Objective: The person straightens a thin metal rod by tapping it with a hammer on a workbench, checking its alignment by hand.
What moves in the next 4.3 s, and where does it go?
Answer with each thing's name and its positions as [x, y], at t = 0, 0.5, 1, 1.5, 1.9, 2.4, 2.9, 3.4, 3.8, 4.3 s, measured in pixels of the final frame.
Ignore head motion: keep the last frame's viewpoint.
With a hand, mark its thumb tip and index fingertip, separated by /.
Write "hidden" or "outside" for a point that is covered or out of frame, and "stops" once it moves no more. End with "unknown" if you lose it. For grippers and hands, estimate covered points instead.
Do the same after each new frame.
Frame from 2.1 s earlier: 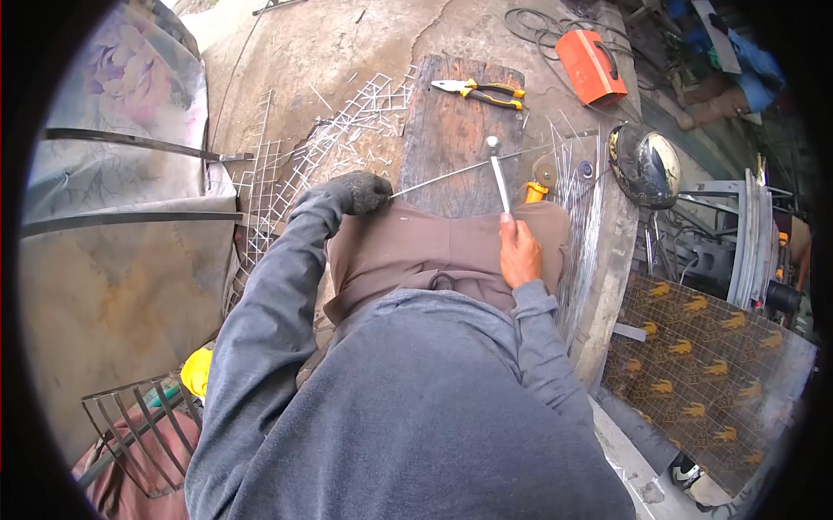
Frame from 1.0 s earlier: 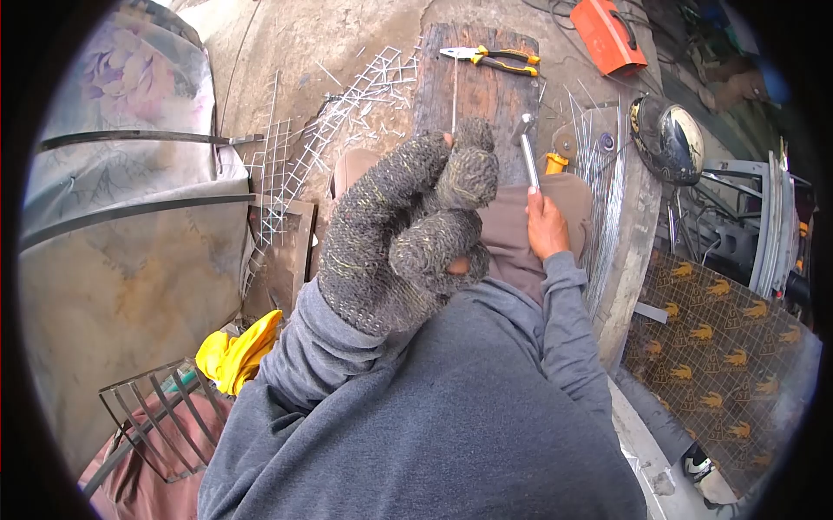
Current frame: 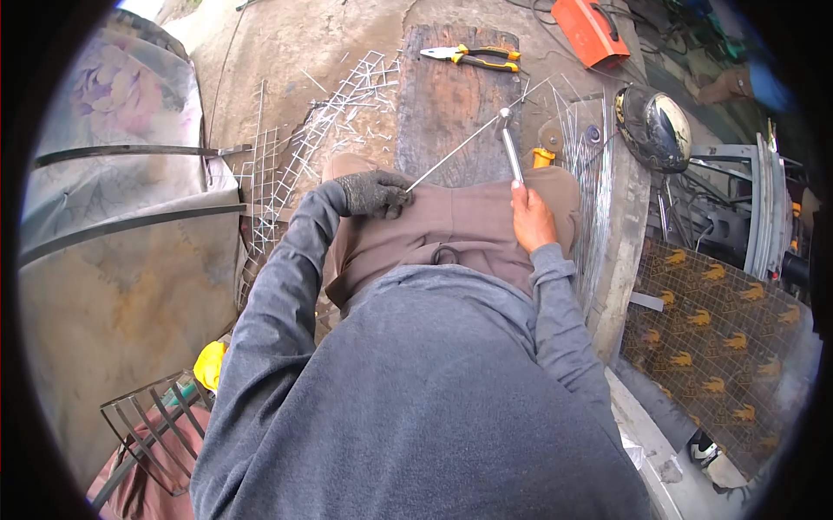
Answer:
thin metal rod: [474, 135] [464, 126] [463, 125] [471, 120] [470, 121] [454, 128] [453, 131] [456, 131] [434, 140] [427, 144]
small steel hammer: [512, 152] [510, 151] [473, 136] [468, 140] [479, 133] [509, 149] [481, 140] [465, 143] [501, 128] [485, 136]
left hand: [406, 202]/[411, 203] [385, 170]/[382, 175] [385, 169]/[382, 173] [384, 169]/[386, 173] [382, 167]/[380, 168] [350, 172]/[348, 170] [354, 176]/[350, 174] [354, 176]/[350, 174] [327, 188]/[324, 187] [321, 192]/[322, 191]
right hand: [516, 183]/[519, 204] [515, 183]/[519, 204] [485, 176]/[492, 193] [480, 175]/[490, 192] [492, 170]/[499, 190] [515, 185]/[516, 206] [494, 174]/[501, 193] [479, 175]/[490, 193] [505, 171]/[510, 190] [494, 173]/[500, 193]

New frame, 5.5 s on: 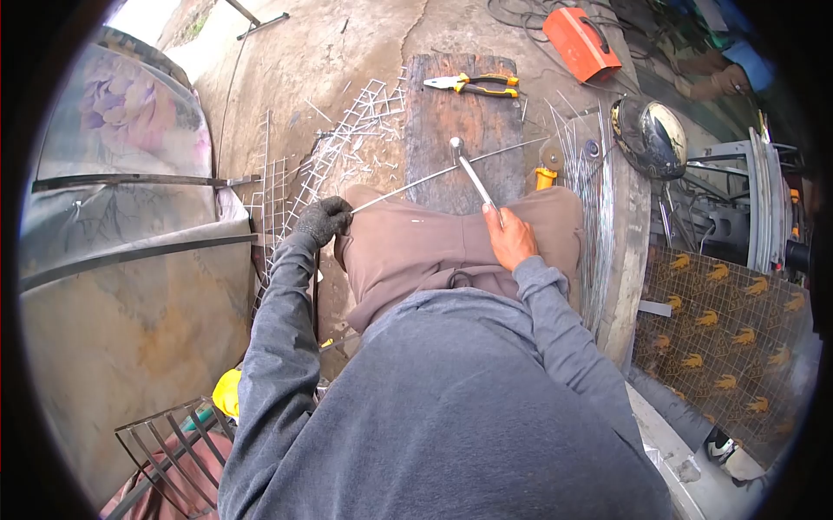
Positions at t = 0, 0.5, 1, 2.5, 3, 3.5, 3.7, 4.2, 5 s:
thin metal rod: [445, 170] [445, 170] [449, 168] [491, 185] [467, 186] [457, 172] [453, 172] [454, 184] [528, 223]
small steel hammer: [472, 175] [473, 175] [479, 168] [497, 177] [494, 177] [494, 175] [494, 176] [483, 194] [481, 201]
left hand: [347, 217]/[349, 217] [346, 218]/[348, 216] [359, 214]/[356, 213] [471, 275]/[474, 281] [475, 251]/[485, 268] [430, 212]/[474, 204] [422, 207]/[466, 200] [425, 223]/[474, 225] [478, 252]/[485, 262]
right hand: [487, 209]/[497, 225] [485, 208]/[496, 225] [490, 206]/[498, 225] [508, 208]/[509, 230] [504, 209]/[510, 227] [504, 209]/[509, 227] [503, 208]/[509, 227] [497, 222]/[511, 226] [516, 217]/[520, 202]

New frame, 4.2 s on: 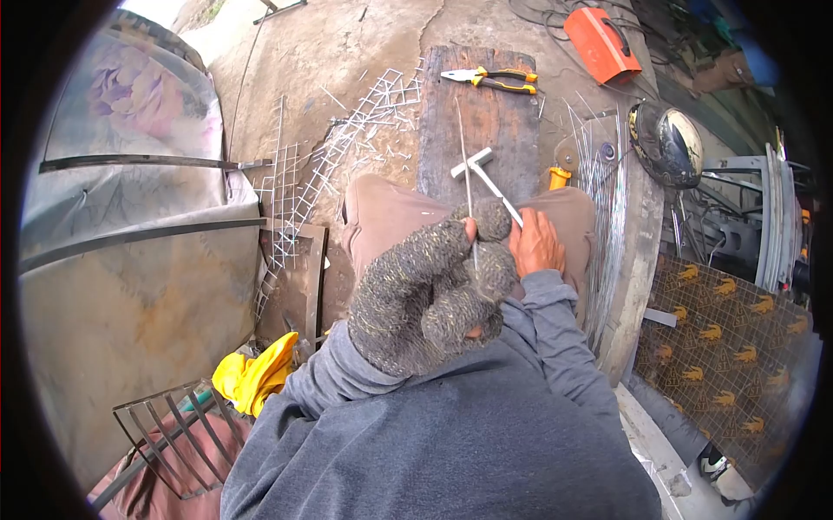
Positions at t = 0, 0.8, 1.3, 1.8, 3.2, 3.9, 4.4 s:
thin metal rod: [467, 182] [541, 227] [496, 277] [457, 297] [480, 295] [473, 296] [459, 288]
left hand: [434, 221]/[486, 226] [487, 253]/[495, 263] [441, 183]/[425, 168] [433, 180]/[434, 167] [464, 217]/[463, 184] [463, 227]/[458, 207] [448, 179]/[435, 150]
right hand: [509, 220]/[522, 225] [529, 219]/[534, 204] [496, 280]/[494, 264] [442, 343]/[448, 305] [459, 341]/[473, 296] [452, 341]/[463, 298] [437, 345]/[453, 296]

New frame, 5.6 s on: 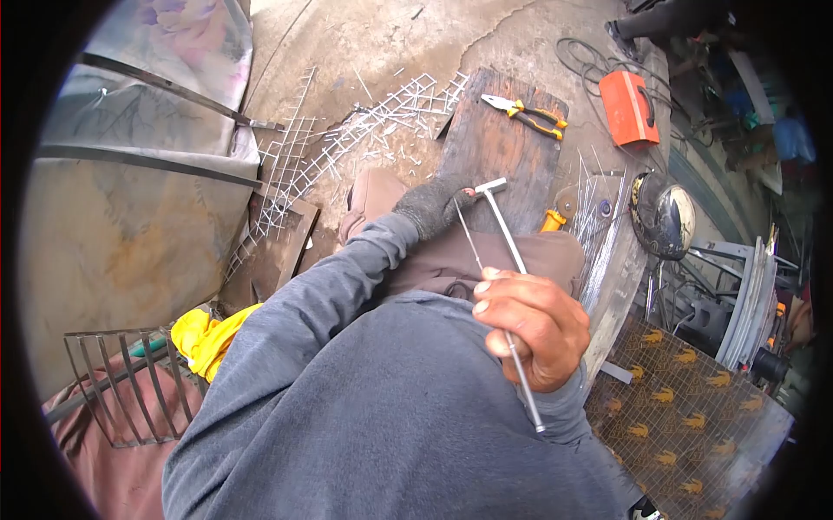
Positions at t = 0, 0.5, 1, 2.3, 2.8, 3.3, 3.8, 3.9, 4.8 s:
thin metal rod: [495, 299] [522, 293] [514, 298] [404, 300] [403, 301] [402, 301] [403, 303] [402, 303] [454, 277]
left hand: [469, 200]/[463, 193] [466, 217]/[467, 191] [455, 204]/[458, 191] [405, 171]/[405, 171] [403, 168]/[404, 166] [404, 172]/[405, 172] [394, 167]/[396, 167] [393, 167]/[395, 166] [400, 172]/[401, 178]
right hand: [469, 335]/[491, 305] [501, 319]/[524, 288] [495, 334]/[514, 293] [400, 403]/[406, 367] [399, 405]/[407, 369] [404, 400]/[409, 371] [406, 403]/[415, 373] [406, 410]/[415, 373] [492, 324]/[465, 278]

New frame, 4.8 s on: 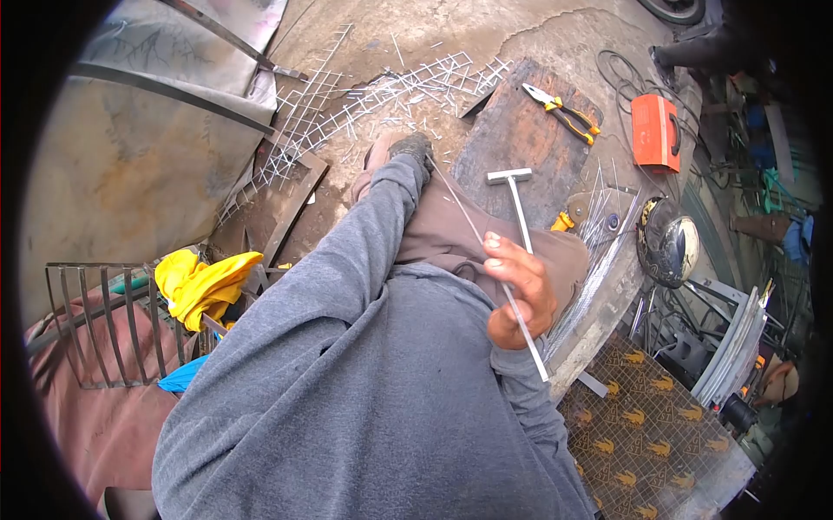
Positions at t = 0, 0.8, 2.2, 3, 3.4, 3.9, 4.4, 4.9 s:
thin metal rod: [488, 255] [477, 268] [468, 269] [489, 254] [500, 256] [528, 239] [545, 219] [538, 223]
left hand: [421, 142]/[420, 149] [428, 147]/[429, 150] [429, 138]/[434, 137] [433, 142]/[439, 144] [438, 151]/[435, 155] [446, 136]/[448, 138] [450, 140]/[436, 127] [447, 140]/[437, 130]
right hand: [522, 311]/[496, 258] [481, 330]/[480, 275] [458, 342]/[469, 290] [457, 245]/[463, 225] [467, 247]/[472, 230] [503, 223]/[494, 207] [534, 204]/[512, 195] [528, 205]/[509, 190]

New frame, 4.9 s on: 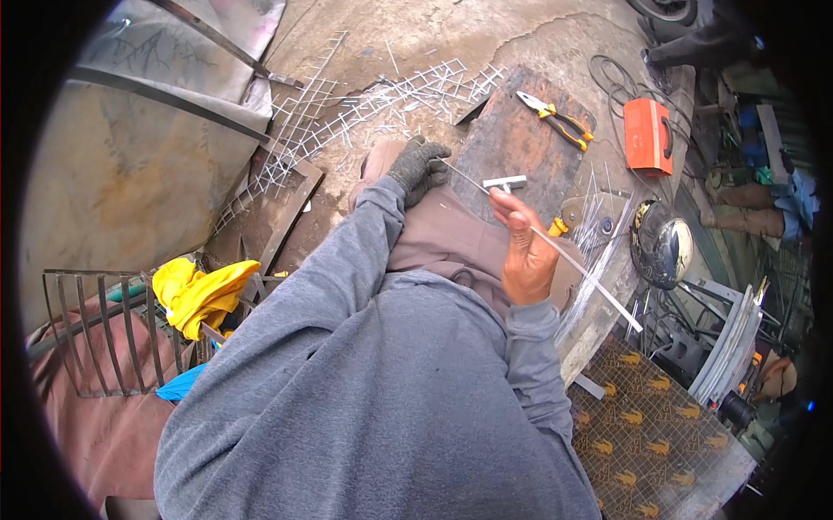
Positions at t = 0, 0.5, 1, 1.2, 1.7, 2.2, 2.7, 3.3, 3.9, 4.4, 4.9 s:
thin metal rod: [534, 230] [511, 253] [521, 251] [526, 248] [512, 253] [507, 258] [508, 268] [503, 260] [505, 259] [514, 252] [530, 244]
left hand: [443, 148]/[433, 138] [434, 144]/[431, 152] [441, 150]/[439, 151] [442, 149]/[439, 152] [439, 139]/[437, 147] [441, 142]/[438, 153] [441, 152]/[439, 159] [438, 147]/[436, 156] [441, 151]/[436, 161] [441, 155]/[440, 166] [443, 156]/[442, 165]
right hand: [524, 213]/[505, 199] [482, 233]/[489, 216] [487, 235]/[493, 223] [493, 232]/[499, 221] [477, 235]/[489, 215] [471, 237]/[485, 218] [476, 243]/[489, 227] [472, 239]/[481, 222] [470, 237]/[483, 223] [477, 233]/[490, 219] [486, 228]/[498, 215]

